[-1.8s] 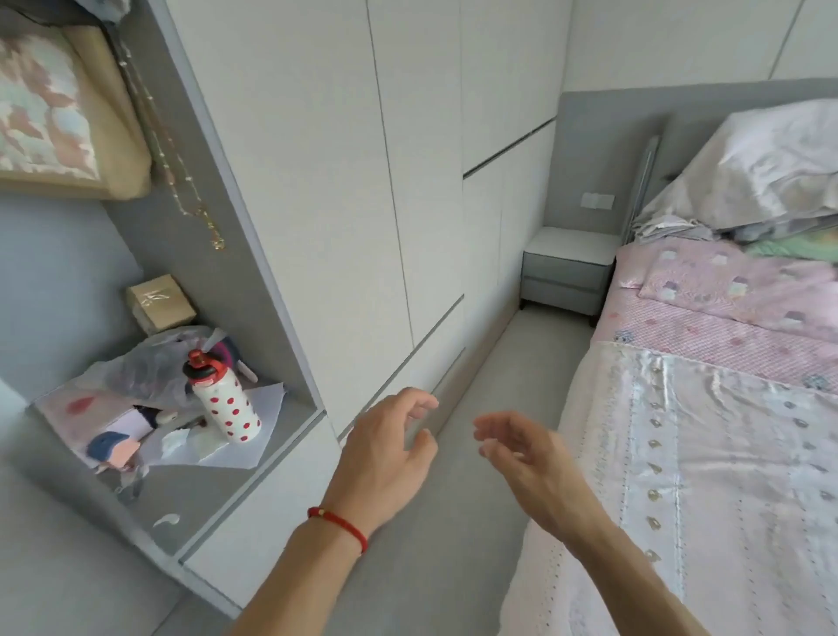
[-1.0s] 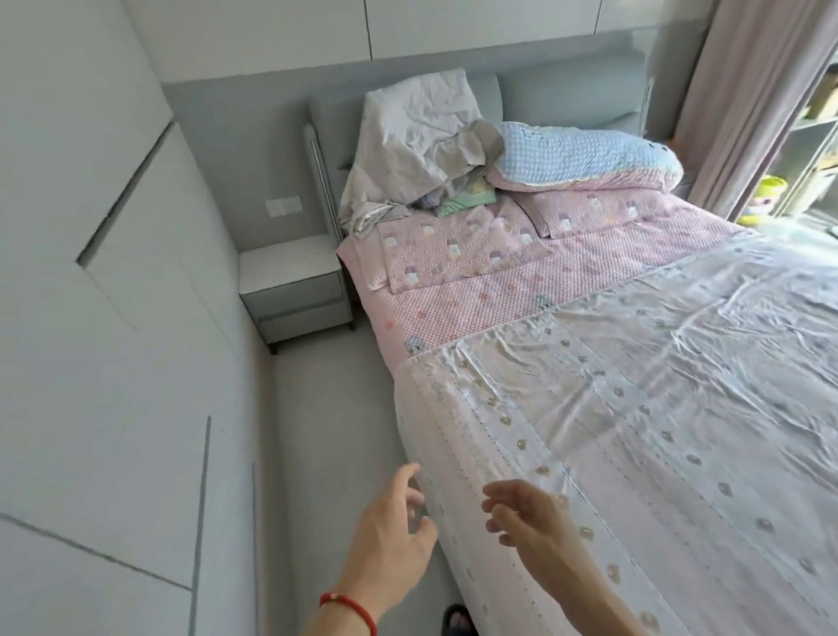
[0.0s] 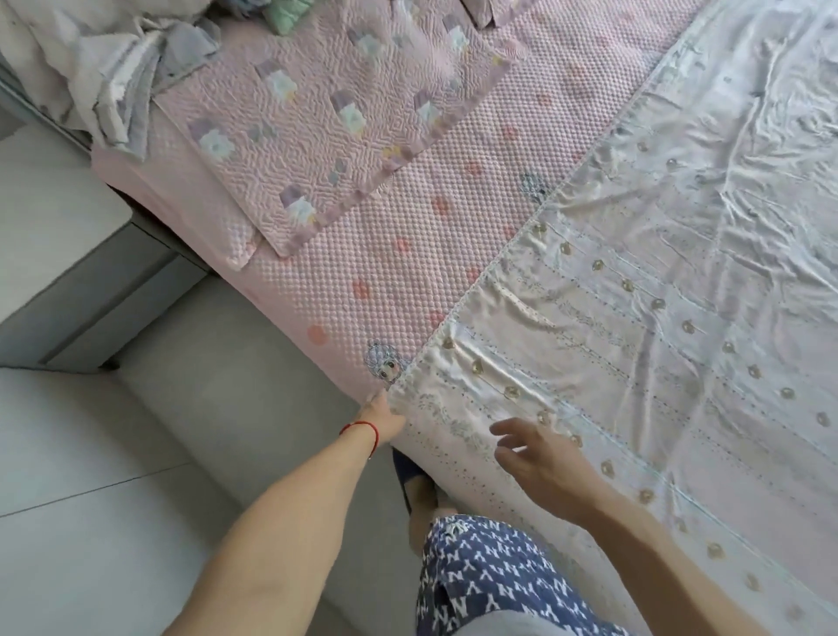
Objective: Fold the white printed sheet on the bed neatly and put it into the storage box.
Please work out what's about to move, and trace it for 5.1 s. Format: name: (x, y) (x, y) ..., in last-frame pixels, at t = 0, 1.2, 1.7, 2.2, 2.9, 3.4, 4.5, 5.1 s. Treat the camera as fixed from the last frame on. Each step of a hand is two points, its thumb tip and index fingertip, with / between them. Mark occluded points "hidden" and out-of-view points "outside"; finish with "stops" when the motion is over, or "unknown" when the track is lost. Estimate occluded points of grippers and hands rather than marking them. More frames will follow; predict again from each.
white printed striped sheet: (681, 315) (810, 417) (797, 398) outside (700, 258) (700, 258) (700, 258) outside
left hand: (405, 418)/(386, 389) outside/(676, 627) outside outside outside outside outside outside
right hand: (498, 443)/(490, 427) outside outside outside outside outside outside outside

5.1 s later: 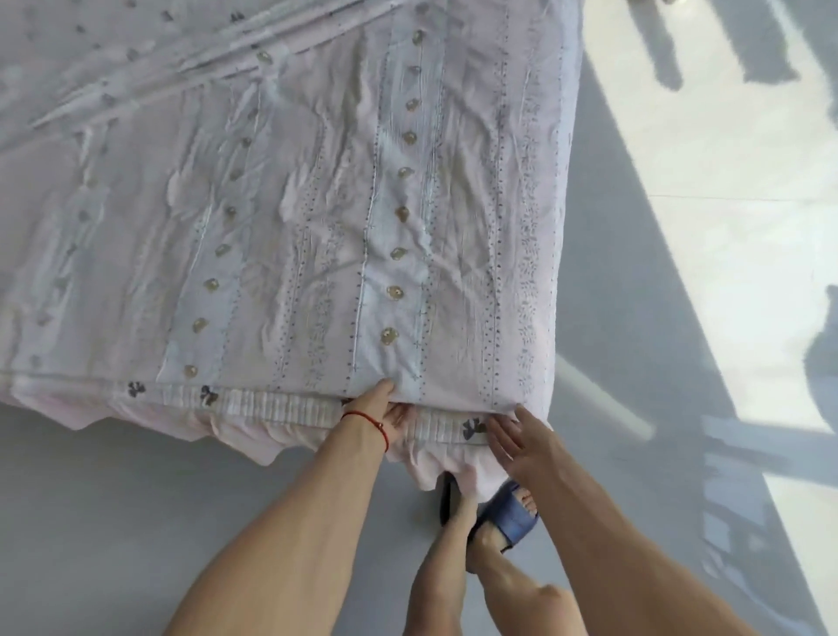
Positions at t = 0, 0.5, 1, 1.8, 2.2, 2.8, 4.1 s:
white printed striped sheet: (275, 216) (260, 207) (244, 254) (244, 254) (244, 254) (287, 100) (210, 120)
left hand: (404, 381)/(403, 386) (426, 463)/(436, 464) (544, 169)/(528, 144) outside outside outside (482, 39)/(473, 50)
right hand: (509, 410)/(502, 419) (570, 437)/(568, 443) (701, 181)/(677, 174) outside outside outside (621, 25)/outside

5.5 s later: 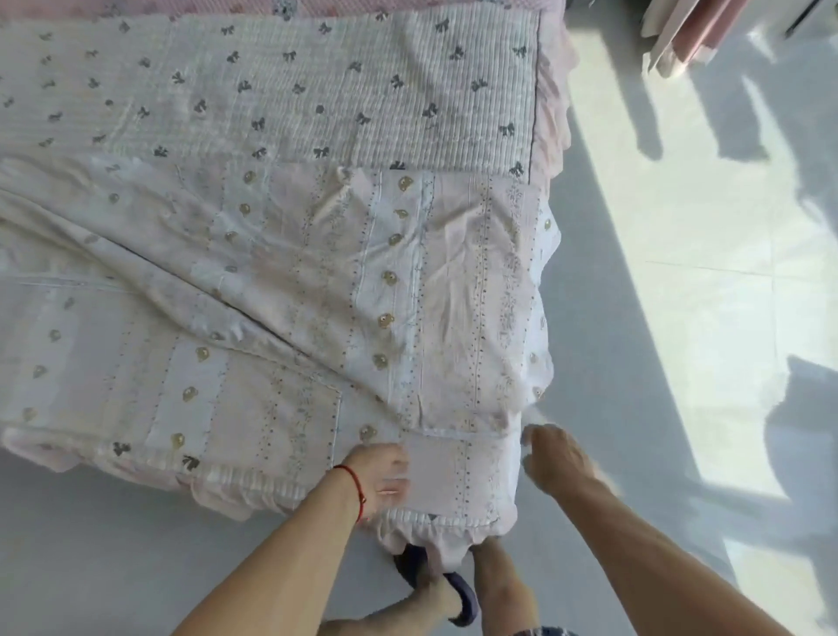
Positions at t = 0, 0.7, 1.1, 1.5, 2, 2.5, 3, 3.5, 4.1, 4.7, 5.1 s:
white printed striped sheet: (236, 308) (295, 308) (298, 317) (326, 315) (323, 303) (316, 299) (296, 313) (296, 313) (296, 313) (242, 301) (257, 291)
left hand: (410, 453)/(411, 459) (297, 345)/(310, 349) (289, 391)/(297, 395) (296, 446)/(307, 438) (302, 461)/(305, 450) (307, 475)/(307, 477) (155, 426)/(152, 363) (164, 427)/(172, 355) (108, 403)/(143, 367) (27, 266)/(37, 272) outside
right hand: (536, 459)/(523, 443) (485, 372)/(476, 387) (511, 409)/(522, 422) (507, 473)/(509, 478) (472, 478)/(473, 476) (453, 485)/(503, 505) (258, 402)/(258, 344) (267, 402)/(291, 339) (268, 405)/(289, 340) (92, 342)/(103, 338) (83, 365)/(109, 372)

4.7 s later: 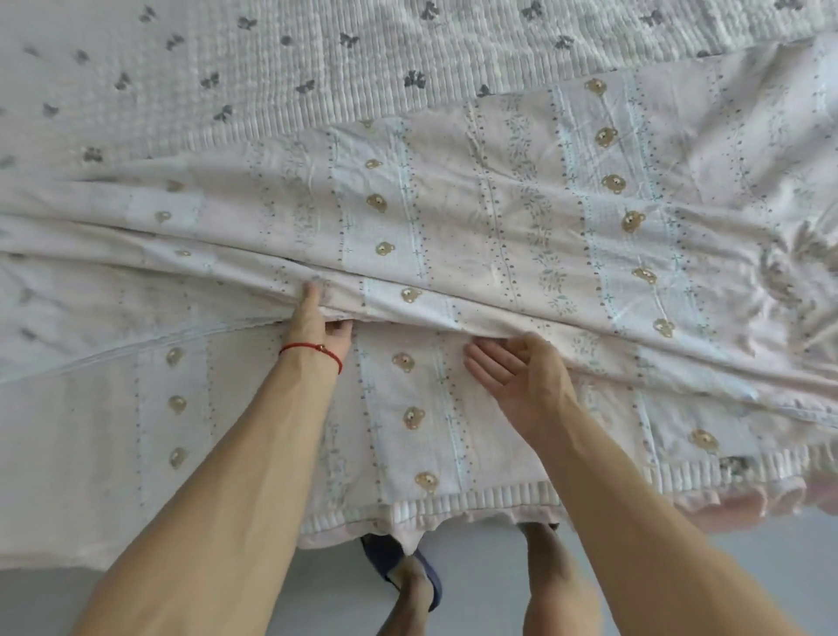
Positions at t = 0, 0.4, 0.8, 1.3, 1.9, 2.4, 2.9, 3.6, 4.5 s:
white printed striped sheet: (419, 295) (443, 275) (483, 273) (484, 275) (407, 288) (335, 315) (335, 315) (285, 321) (243, 326)
left hand: (325, 276)/(330, 284) (284, 420)/(297, 423) (342, 456)/(348, 446) (342, 477)/(340, 473) (345, 484)/(340, 488) (108, 439)/(52, 404) (134, 427)/(81, 379) outside/(10, 394) outside
right hand: (503, 349)/(493, 343) (508, 385)/(507, 391) (570, 441)/(565, 447) (671, 444)/(672, 458) (403, 421)/(427, 380) (271, 389)/(240, 346) (304, 381)/(270, 347) (180, 390)/(189, 355) (75, 505)/(87, 507)

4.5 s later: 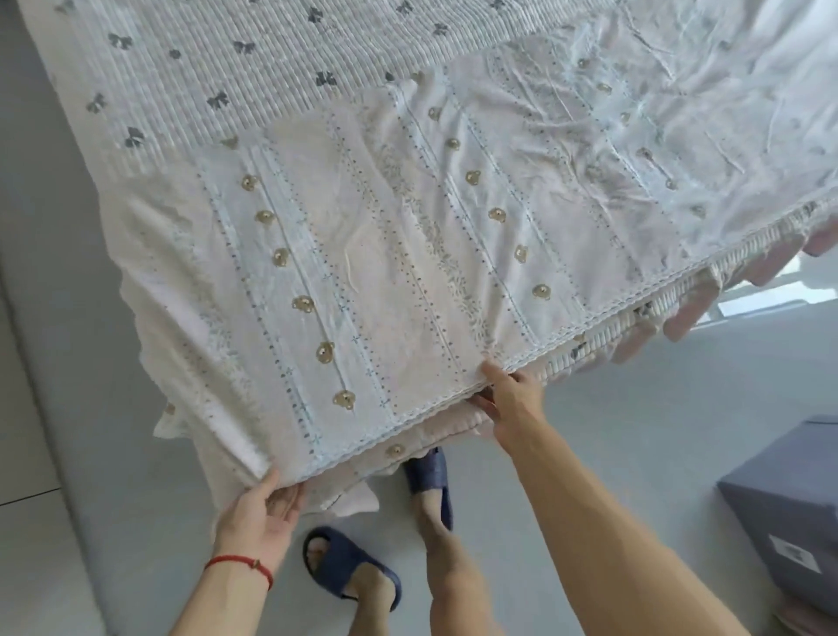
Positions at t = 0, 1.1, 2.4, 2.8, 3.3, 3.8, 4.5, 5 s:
white printed striped sheet: (465, 229) (430, 254) (453, 243) (453, 243) (453, 243) (424, 248) (414, 259) (404, 257)
left hand: (283, 464)/(285, 459) (220, 524)/(223, 522) (365, 371)/(332, 292) (358, 373)/(330, 287) (176, 235)/(181, 199) (163, 202)/(135, 206) (143, 214)/(150, 211) (119, 197)/(81, 215)
right hand: (483, 365)/(483, 371) (478, 398)/(488, 398) (365, 400)/(408, 325) (363, 408)/(407, 321) (286, 478)/(327, 495) (286, 474)/(300, 498) (272, 497)/(278, 521) (265, 514)/(248, 530)

